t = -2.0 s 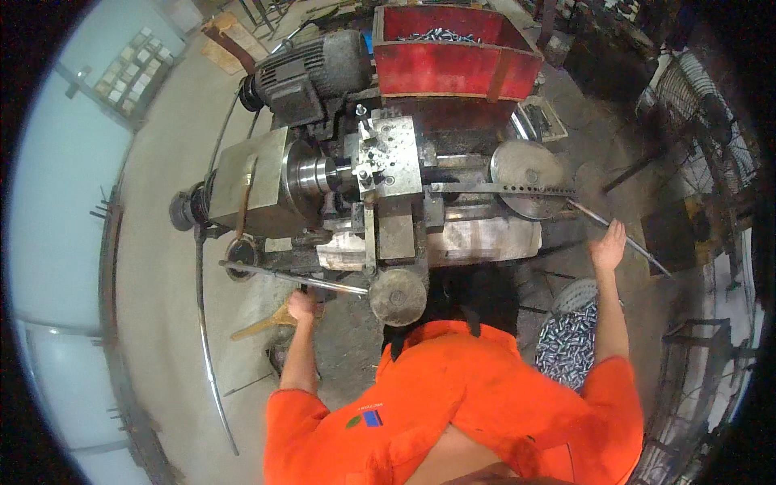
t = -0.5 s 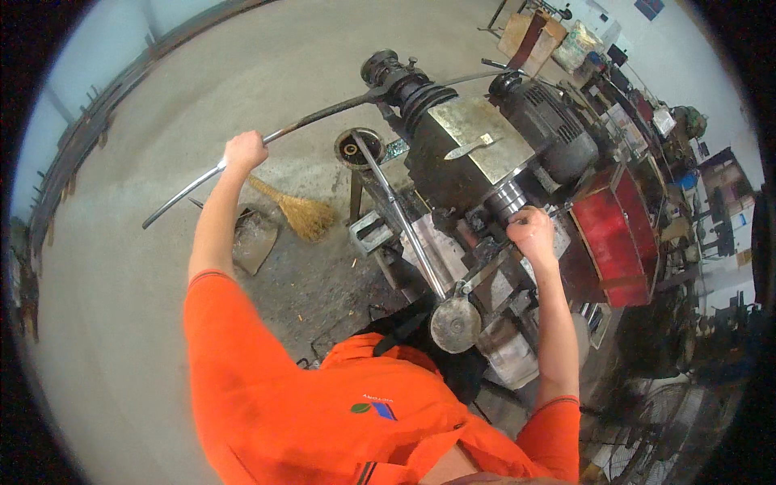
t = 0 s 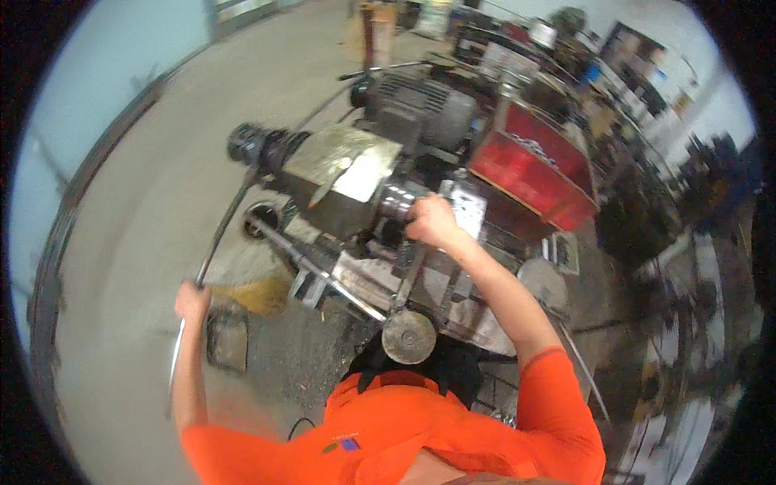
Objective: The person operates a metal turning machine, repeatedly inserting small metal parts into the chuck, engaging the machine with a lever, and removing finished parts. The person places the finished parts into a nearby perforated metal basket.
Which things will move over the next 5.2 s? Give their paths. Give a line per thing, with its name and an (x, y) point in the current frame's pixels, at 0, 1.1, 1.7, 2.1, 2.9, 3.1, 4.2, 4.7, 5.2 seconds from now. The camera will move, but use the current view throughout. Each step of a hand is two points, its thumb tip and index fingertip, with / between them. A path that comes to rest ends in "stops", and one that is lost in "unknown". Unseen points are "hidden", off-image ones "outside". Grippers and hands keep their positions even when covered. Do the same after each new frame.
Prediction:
long curved chuck lever: (216, 242) (241, 257) (242, 234) (243, 230) (250, 238) stops
steel carriage feed lever: (582, 364) (582, 364) (582, 364) (582, 364) (591, 380) (589, 374) stops
cross-slide lever with round hub: (327, 276) (327, 276) (327, 276) (327, 276) (328, 274) (322, 268) (288, 257) (298, 262) (298, 266)
lathe carriage with steel tool block: (466, 209) (466, 209) (466, 209) (466, 209) (460, 221) (462, 222) (467, 225) (461, 220) (461, 220)
small cylindrical metal part: (415, 210) (435, 209) (532, 141) hidden hidden hidden hidden hidden hidden
left hand: (204, 288)/(195, 289) (243, 299)/(228, 300) (236, 295)/(221, 295) (231, 294)/(222, 292) (321, 252)/(319, 247) (335, 243)/(322, 239) (308, 249)/(304, 233) (320, 244)/(316, 235) (321, 242)/(313, 234)
right hand: (416, 230)/(416, 222) (423, 226)/(422, 220) (533, 184)/(538, 156) (550, 276)/(555, 259) (580, 339)/(584, 343) (577, 338)/(582, 341) (567, 345)/(568, 348) (584, 375)/(589, 368) (529, 412)/(534, 414)

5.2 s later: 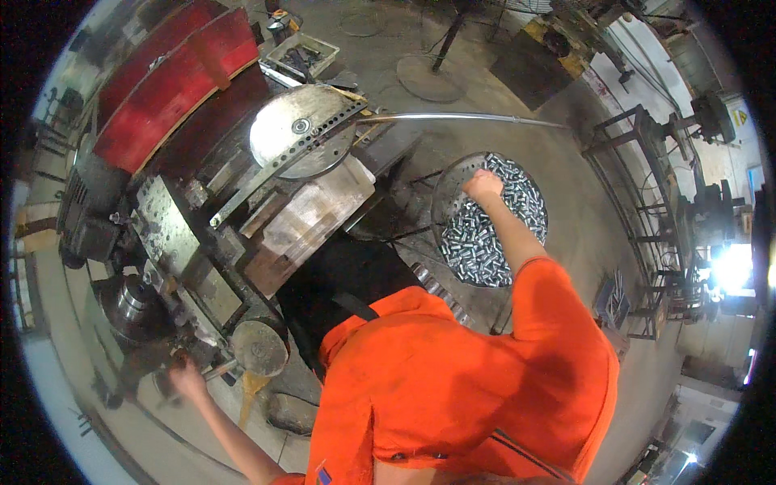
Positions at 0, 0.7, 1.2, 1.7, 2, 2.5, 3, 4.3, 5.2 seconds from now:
long curved chuck lever: (170, 432) (170, 432) (170, 432) (170, 432) (170, 432) (170, 432) (202, 447) (184, 459) (184, 459)
steel carriage feed lever: (461, 116) (461, 116) (461, 116) (461, 116) (461, 116) (461, 116) (461, 116) (461, 116) (423, 202)
steel feed disc with perforated link: (303, 131) (303, 131) (303, 131) (303, 131) (303, 131) (303, 131) (303, 131) (303, 131) (325, 118)
small cylindrical metal part: hidden (470, 190) (429, 186) (251, 289) (237, 295) (180, 324) (151, 268) stops
left hand: (184, 351)/(179, 351) (182, 352)/(179, 350) (180, 350)/(176, 339) (242, 288)/(264, 296) (241, 298)/(249, 298) (196, 347)/(191, 332) (243, 464)/(234, 463) (230, 374)/(225, 374) (176, 380)/(174, 382)
right hand: (469, 185)/(478, 178) (468, 187)/(471, 179) (446, 204)/(431, 193) (300, 303)/(258, 299) (279, 310)/(249, 314) (212, 322)/(194, 325) (163, 271)/(161, 267) (304, 165)/(278, 151) (458, 241)/(451, 238)

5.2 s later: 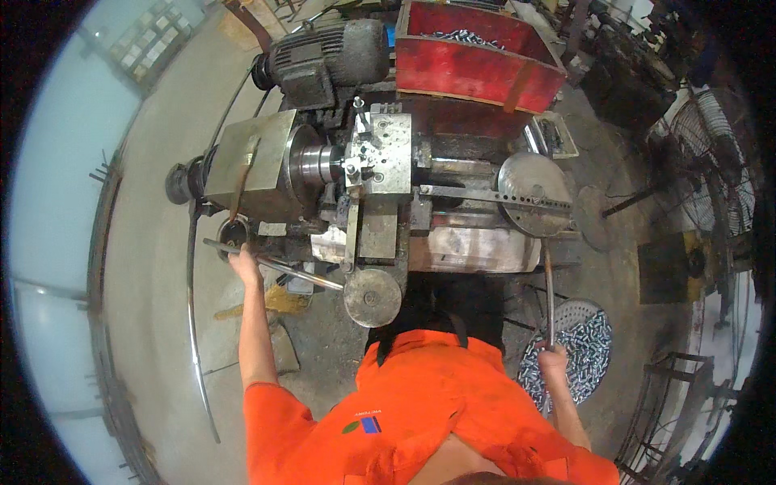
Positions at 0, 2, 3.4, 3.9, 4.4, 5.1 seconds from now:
long curved chuck lever: (190, 279) (190, 279) (198, 300) (214, 298) (208, 277) (208, 277)
steel carriage feed lever: (549, 309) (621, 284) hidden (617, 282) stops
lathe carriage with steel tool block: (383, 153) (403, 145) (386, 149) stops
left hand: (244, 242)/(240, 241) (295, 296)/(290, 293) (209, 331)/(207, 333) (234, 335)/(229, 340) (275, 268)/(266, 254) (290, 238)/(285, 237)
right hand: (542, 355)/(537, 349) (583, 221)/(591, 197) (340, 170)/(341, 162) (350, 164)/(354, 153) (445, 158)/(427, 125) (568, 340)/(570, 338)

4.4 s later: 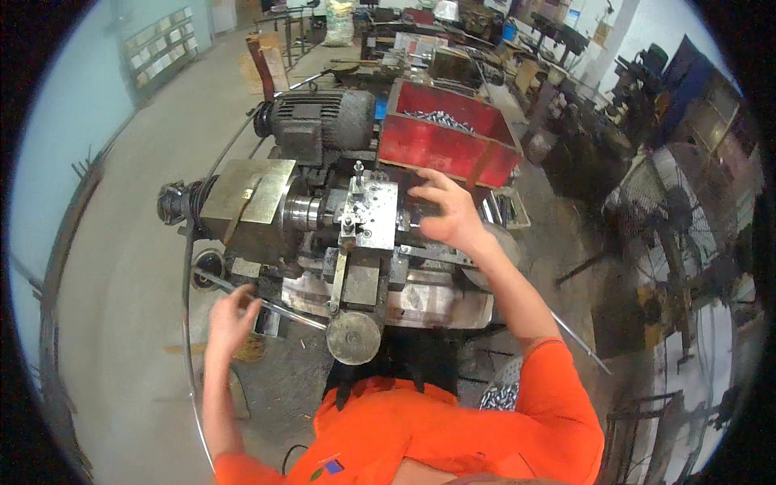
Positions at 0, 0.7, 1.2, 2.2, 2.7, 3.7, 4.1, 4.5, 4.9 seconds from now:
cross-slide lever with round hub: (273, 307) (246, 305) (250, 307) (252, 306) (262, 306) stops
small cylindrical metal part: hidden hidden hidden (512, 382) (505, 332) (370, 293) (343, 290) (334, 228) (320, 212)
left hand: (258, 304)/(249, 289) (266, 280)/(260, 280) (268, 278)/(261, 278) (266, 278)/(262, 276) (299, 275)/(296, 270) (373, 289)/(367, 306) (349, 285)/(343, 305) (245, 295)/(248, 276) (199, 380)/(185, 367)
right hand: (426, 222)/(416, 193) (522, 386)/(524, 384) (513, 387)/(517, 384) (509, 382)/(514, 380) (504, 355)/(497, 341) (389, 320)/(374, 309) (367, 312)/(356, 303) (348, 243)/(345, 235) (329, 226)/(328, 223)

